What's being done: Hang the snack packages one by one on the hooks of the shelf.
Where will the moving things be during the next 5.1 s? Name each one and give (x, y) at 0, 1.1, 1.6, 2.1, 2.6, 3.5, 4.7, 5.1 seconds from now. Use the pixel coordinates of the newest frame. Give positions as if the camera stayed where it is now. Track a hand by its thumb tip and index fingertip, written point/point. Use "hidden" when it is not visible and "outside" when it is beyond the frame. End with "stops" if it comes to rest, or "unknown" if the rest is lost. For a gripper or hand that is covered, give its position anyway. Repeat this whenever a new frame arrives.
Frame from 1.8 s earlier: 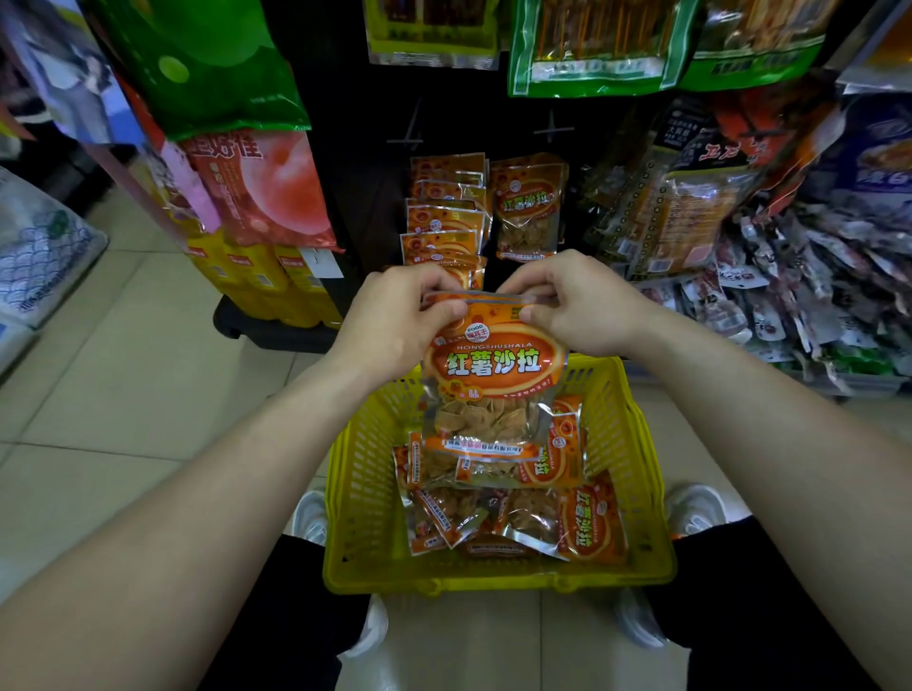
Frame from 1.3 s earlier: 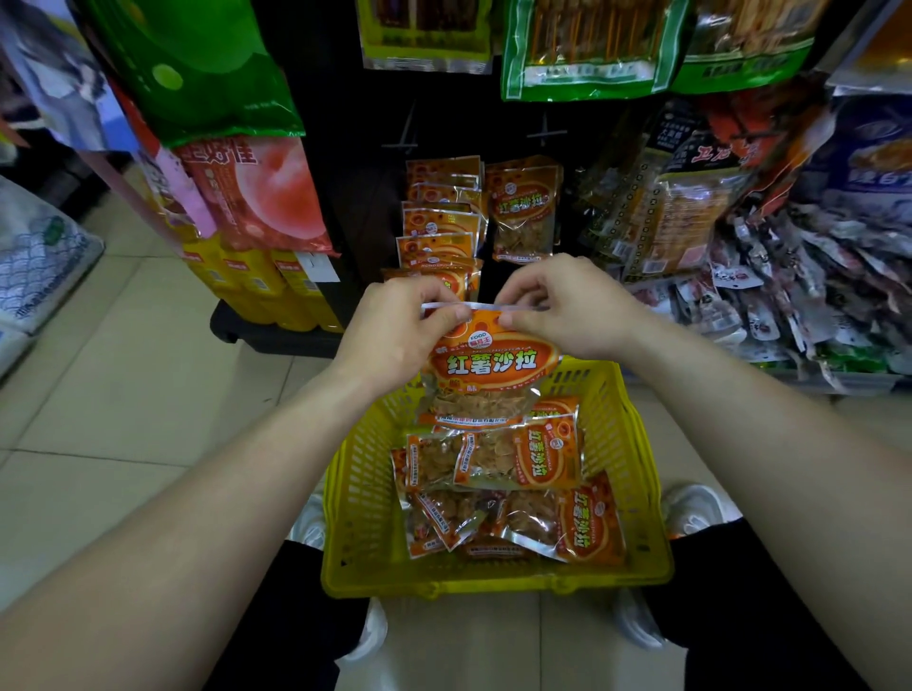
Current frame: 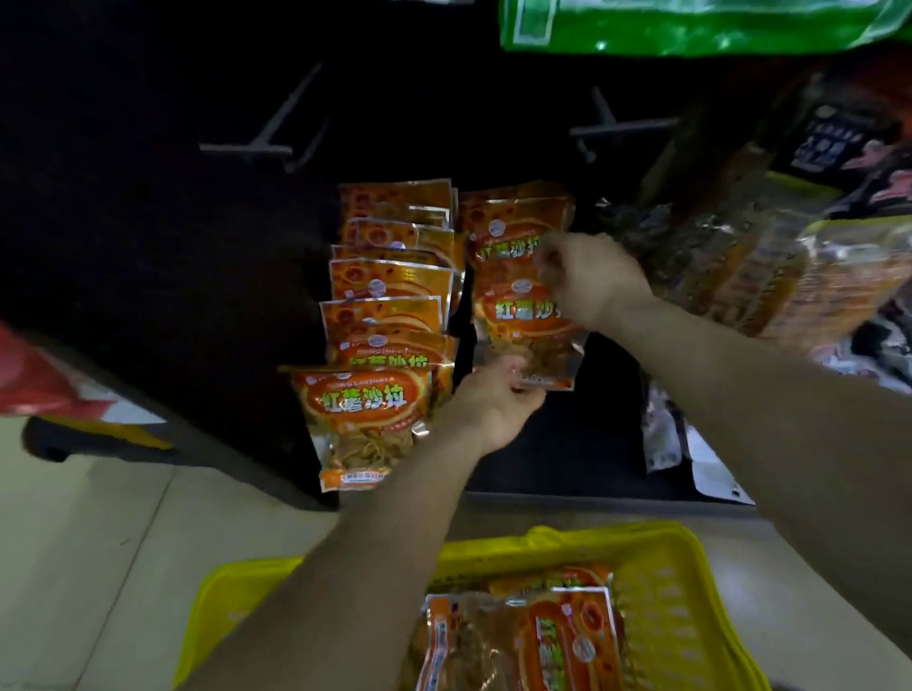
stack of orange snack packets: (527, 325) (520, 293) (522, 305) stops
orange snack packet: (520, 641) (520, 641) (520, 641) (520, 641) (518, 639) outside (366, 657) outside
orange snack packet: hidden hidden hidden (560, 621) (560, 621) (542, 624) (590, 689) hidden
left hand: (544, 384)/(529, 359) (528, 346)/(515, 289) (526, 410)/(514, 352) (470, 648)/(459, 550) outside/(438, 645) outside outside unknown
right hand: (547, 272)/(536, 266) (543, 322)/(535, 273) (572, 393)/(560, 333) (640, 621)/(619, 515) outside/(607, 669) (554, 667)/(547, 648) (605, 688)/outside unknown

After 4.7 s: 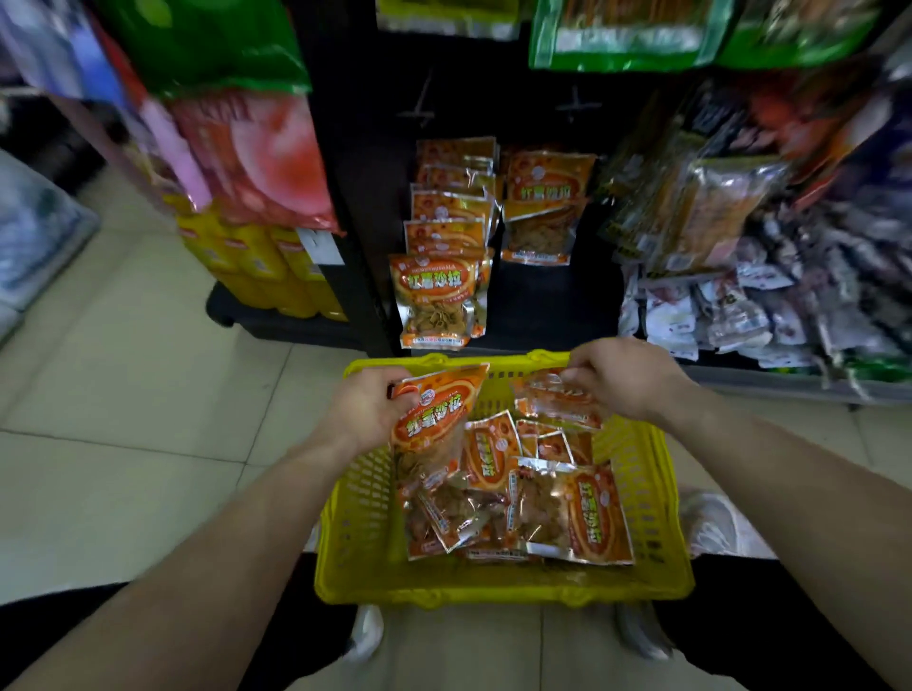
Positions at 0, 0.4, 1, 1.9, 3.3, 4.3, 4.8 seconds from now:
orange snack packet: (435, 423) (443, 391) (476, 353) hidden hidden hidden hidden
orange snack packet: (557, 400) (564, 463) (552, 354) (525, 332) (574, 301) (544, 250) (540, 241)
left hand: (420, 395)/(417, 401) (438, 335)/(443, 345) (507, 230)/(522, 247) (489, 251)/(503, 246) (486, 314)/(480, 298) (554, 284)/(543, 251) (556, 298)/(546, 260)
right hand: (560, 374)/(581, 385) (546, 365)/(554, 365) (542, 251)/(562, 250) (553, 258)/(564, 259) (594, 220)/(591, 220) (545, 203)/(543, 203) (542, 196)/(542, 196)

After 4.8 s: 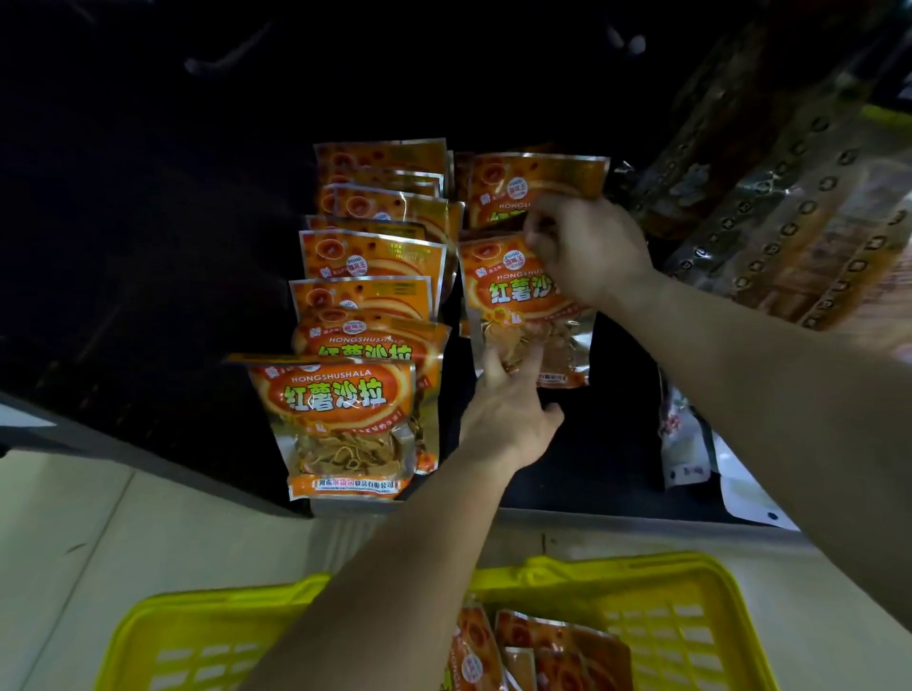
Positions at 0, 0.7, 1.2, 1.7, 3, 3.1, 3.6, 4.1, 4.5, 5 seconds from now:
left hand: (557, 403)/(536, 336) (516, 396)/(524, 334) (529, 398)/(510, 329) (490, 485)/(468, 403) outside outside outside outside outside unknown
right hand: (529, 234)/(529, 233) (553, 347)/(588, 299) (557, 390)/(570, 338) (590, 482)/(602, 412) outside outside outside (469, 680)/(483, 668) outside unknown

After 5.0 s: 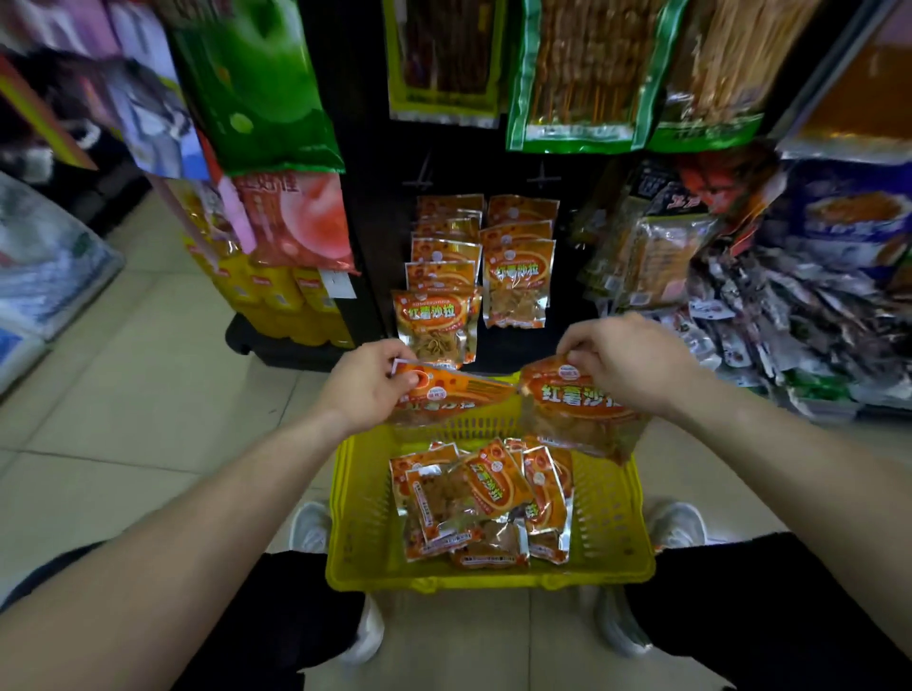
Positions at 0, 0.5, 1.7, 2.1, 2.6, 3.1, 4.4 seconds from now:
orange snack packet: (446, 395) (449, 375) hidden hidden hidden hidden hidden
orange snack packet: (581, 407) (518, 400) (508, 368) (510, 358) (532, 293) (519, 294) (524, 281)
left hand: (416, 371)/(414, 369) (460, 337)/(466, 334) (479, 308)/(481, 302) (486, 305)/(485, 297) (476, 333)/(472, 325) (529, 337)/(523, 307) (507, 348)/(501, 321)
right hand: (570, 349)/(557, 352) (506, 348)/(509, 347) (520, 321)/(521, 315) (517, 316)/(524, 315) (530, 266)/(536, 261) (517, 262)/(522, 260) (550, 312)/(549, 298)

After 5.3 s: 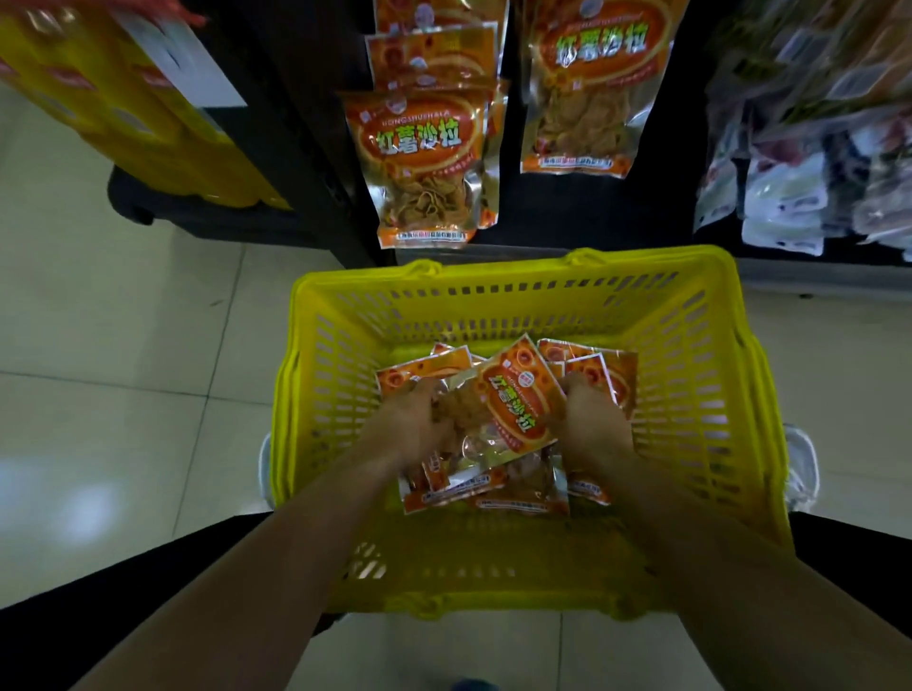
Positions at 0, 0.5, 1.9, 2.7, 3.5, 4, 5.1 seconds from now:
orange snack packet: (492, 409) (518, 400) (388, 317) (526, 128) hidden hidden hidden
orange snack packet: hidden hidden (683, 314) (677, 318) (560, 372) (742, 37) (584, 85)
left hand: (456, 420)/(447, 386) (500, 376)/(485, 312) (342, 321)/(346, 330) (387, 52)/(495, 134) (534, 250)/(585, 195) (448, 206)/(443, 173) (592, 188)/(582, 125)
right hand: (557, 410)/(561, 391) (554, 366)/(540, 355) (723, 251)/(696, 227) (813, 69)/outside (581, 256)/(568, 176) outside (636, 57)/outside

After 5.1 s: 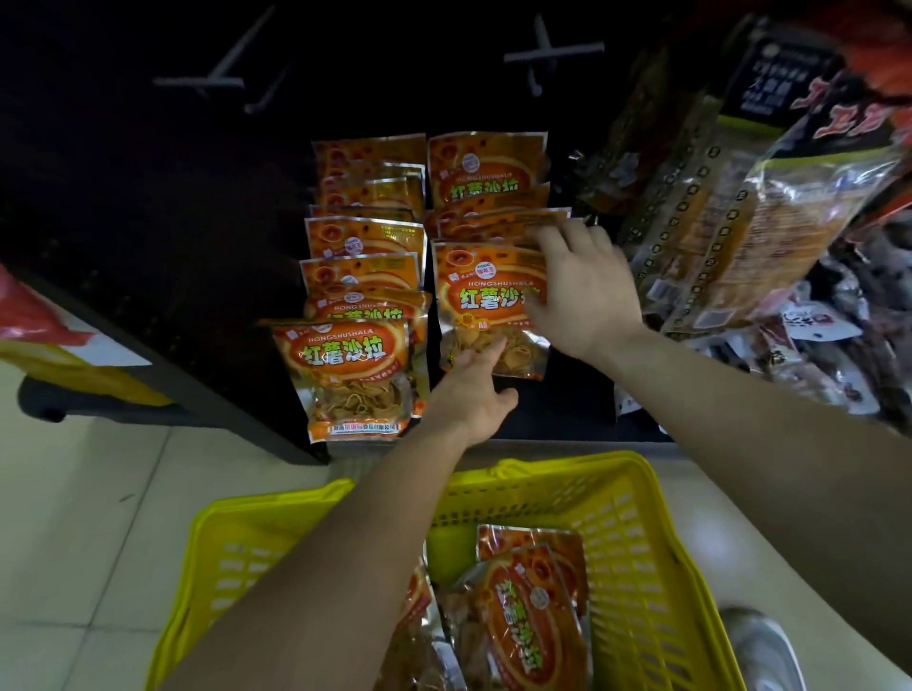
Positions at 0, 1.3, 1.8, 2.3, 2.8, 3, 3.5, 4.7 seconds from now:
orange snack packet: (493, 309) (496, 328) stops
orange snack packet: (418, 634) (393, 644) (409, 652) (370, 649) outside outside outside hidden
orange snack packet: (513, 624) (506, 624) (508, 612) (543, 618) outside hidden outside outside
left hand: (514, 387)/(499, 331) (377, 645)/(360, 587) (375, 605)/(370, 566) (341, 658)/(335, 678) outside outside unknown
right hand: (532, 294)/(536, 236) (529, 627)/(564, 562) (529, 582)/(525, 569) (528, 609)/(518, 591) outside unknown

